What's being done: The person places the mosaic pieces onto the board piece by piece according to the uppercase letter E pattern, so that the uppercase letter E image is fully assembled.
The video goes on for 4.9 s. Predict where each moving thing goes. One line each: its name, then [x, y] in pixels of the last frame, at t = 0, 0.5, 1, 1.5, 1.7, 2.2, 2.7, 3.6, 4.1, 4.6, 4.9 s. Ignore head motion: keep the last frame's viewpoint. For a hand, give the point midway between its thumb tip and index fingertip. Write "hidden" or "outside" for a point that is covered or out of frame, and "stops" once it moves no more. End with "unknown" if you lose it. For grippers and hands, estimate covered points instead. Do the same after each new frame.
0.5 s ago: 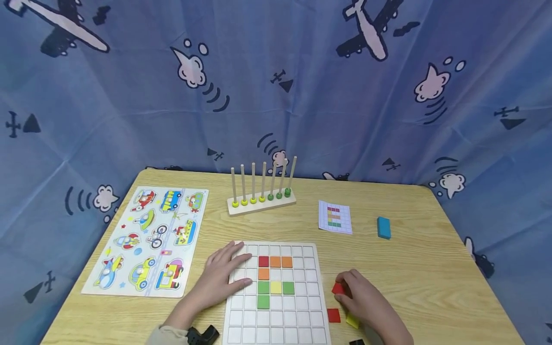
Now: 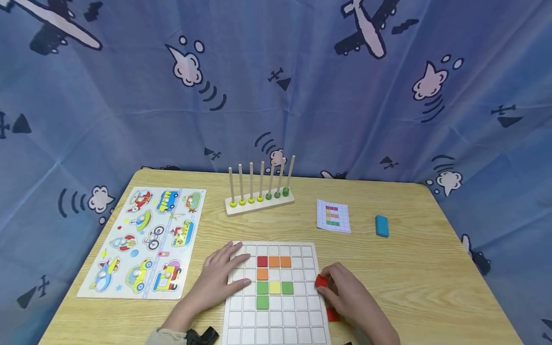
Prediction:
red square mosaic tile: [322, 282] [274, 311] [263, 320] stops
yellow square mosaic tile: [353, 318] [353, 318] [353, 318] [353, 318] [353, 318] [353, 318] [353, 318] [351, 311] [345, 300] [297, 312] [284, 316]
right hand: [327, 283] [282, 311] [270, 322] [269, 322] [268, 322] [266, 321] [298, 300] [358, 312] [351, 302] [306, 314] [293, 317]

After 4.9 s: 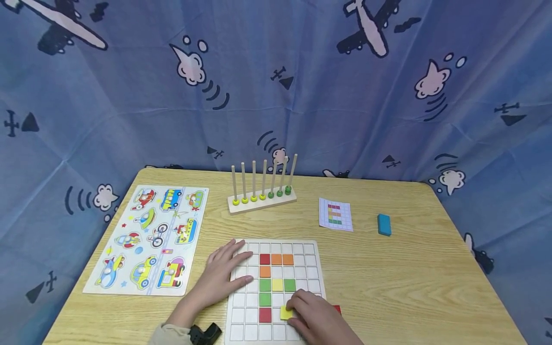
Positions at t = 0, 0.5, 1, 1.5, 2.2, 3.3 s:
right hand: [295, 314] [288, 317] [286, 316] [285, 316] [341, 310] [344, 302]

